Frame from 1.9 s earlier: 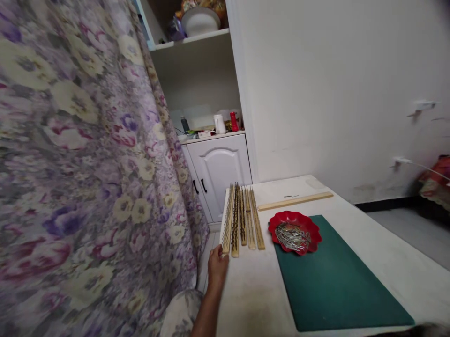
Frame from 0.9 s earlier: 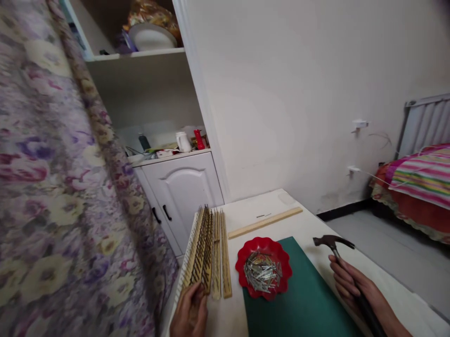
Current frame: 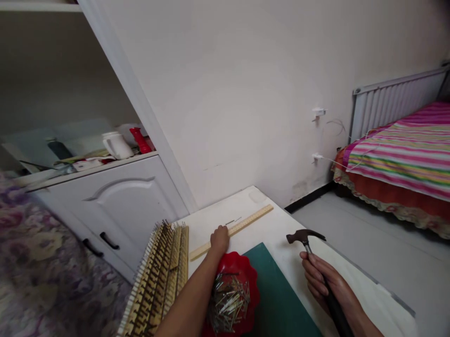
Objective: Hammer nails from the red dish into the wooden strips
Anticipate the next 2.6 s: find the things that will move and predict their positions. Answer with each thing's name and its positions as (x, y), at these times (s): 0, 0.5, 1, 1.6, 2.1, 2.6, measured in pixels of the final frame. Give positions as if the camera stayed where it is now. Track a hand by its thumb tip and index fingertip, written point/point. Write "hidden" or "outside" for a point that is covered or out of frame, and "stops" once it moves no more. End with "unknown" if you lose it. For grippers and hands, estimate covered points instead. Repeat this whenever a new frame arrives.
claw hammer: (320, 276) (344, 285) outside outside outside outside
perforated wooden strip: (233, 230) (252, 218) outside outside outside outside
left hand: (225, 236)/(227, 234) (241, 229)/(241, 225) outside outside outside outside
right hand: (309, 255)/(304, 257) (331, 257)/(323, 257) (368, 295)/(358, 291) (370, 306)/(360, 301) (356, 310)/(346, 303) (335, 308)/(327, 303)

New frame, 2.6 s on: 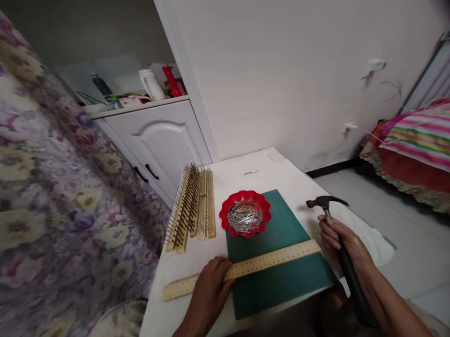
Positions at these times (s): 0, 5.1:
claw hammer: (342, 251) (355, 258)
right hand: (328, 221)/(322, 219) (338, 233)/(330, 234)

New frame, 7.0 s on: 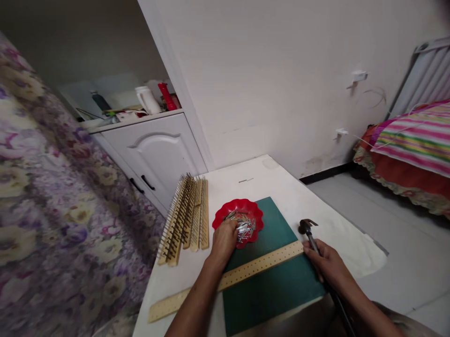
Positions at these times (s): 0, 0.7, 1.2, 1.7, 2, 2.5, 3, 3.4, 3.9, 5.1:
claw hammer: (324, 271) (330, 270) (334, 270) (350, 273) (339, 270) (337, 271) (343, 272) stops
steel nail: hidden hidden (250, 227) (282, 241) (296, 237) (307, 249) (293, 241) (295, 234) (295, 234) hidden
left hand: (237, 230)/(240, 229) (239, 226)/(242, 227) (259, 230)/(257, 230) (285, 237)/(282, 231) (298, 233)/(293, 233) (305, 245)/(301, 247) (299, 245)/(301, 247) (300, 236)/(300, 237) (299, 237)/(300, 238) (293, 254)/(293, 244)
right hand: (303, 247)/(305, 251) (310, 243)/(311, 249) (315, 241)/(315, 249) (329, 240)/(325, 242) (318, 242)/(317, 241) (316, 245)/(313, 243) (322, 241)/(321, 244) (326, 240)/(326, 245) (323, 240)/(319, 242) (328, 239)/(317, 240)

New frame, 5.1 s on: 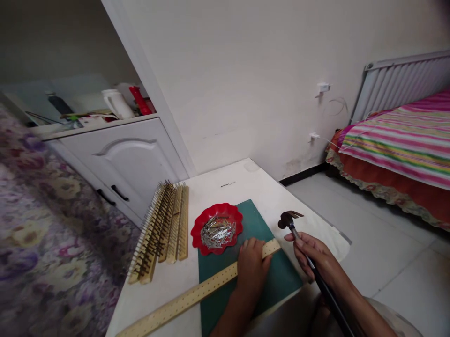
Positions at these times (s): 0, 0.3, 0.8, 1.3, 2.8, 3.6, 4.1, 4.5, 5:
claw hammer: (311, 264) (305, 264) (305, 263) (301, 262) (299, 268) (299, 269) (304, 268) stops
perforated wooden strip: (209, 286) (196, 294) (199, 291) stops
steel nail: hidden hidden hidden hidden (277, 251) (258, 248) (260, 242) (261, 243) (264, 243)
left hand: (270, 256)/(270, 246) (258, 258)/(260, 249) (230, 240)/(235, 240) (222, 229)/(224, 233) (273, 252)/(277, 256) (262, 251)/(263, 251) (261, 243)/(264, 247) stops
right hand: (297, 238)/(288, 239) (292, 242)/(284, 243) (292, 241)/(283, 243) (288, 242)/(281, 243) (279, 247)/(280, 242) (280, 248)/(281, 243) (286, 242)/(285, 243) (285, 243)/(284, 243) (289, 244)/(282, 247)

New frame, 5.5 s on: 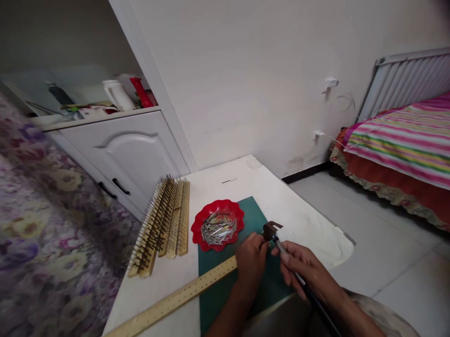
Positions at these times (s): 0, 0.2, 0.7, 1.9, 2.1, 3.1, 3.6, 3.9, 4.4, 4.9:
claw hammer: (296, 271) (296, 270) (302, 268) (301, 267) (302, 267) (301, 267) (302, 268) (304, 268) (298, 271) (282, 268)
steel nail: hidden hidden hidden hidden hidden (245, 240) (250, 237) (252, 238) (255, 238) (255, 240)
left hand: (264, 243)/(266, 251) (263, 244)/(266, 250) (262, 250)/(267, 248) (220, 239)/(222, 243) (220, 238)/(222, 241) (250, 243)/(248, 234) (255, 237)/(257, 237) (256, 237)/(259, 239) (258, 238)/(260, 239) (256, 241)/(259, 245)
right hand: (281, 251)/(273, 253) (281, 252)/(273, 253) (288, 245)/(281, 246) (286, 247)/(282, 250) (287, 248)/(283, 251) (286, 246)/(280, 247) (288, 246)/(281, 246) (288, 246)/(281, 246) (283, 248)/(274, 249) (267, 248)/(262, 252)

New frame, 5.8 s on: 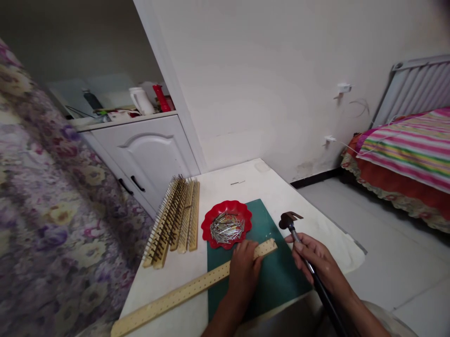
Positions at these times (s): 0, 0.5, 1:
left hand: (259, 258)/(262, 247) (243, 238)/(249, 236) (241, 226)/(242, 230)

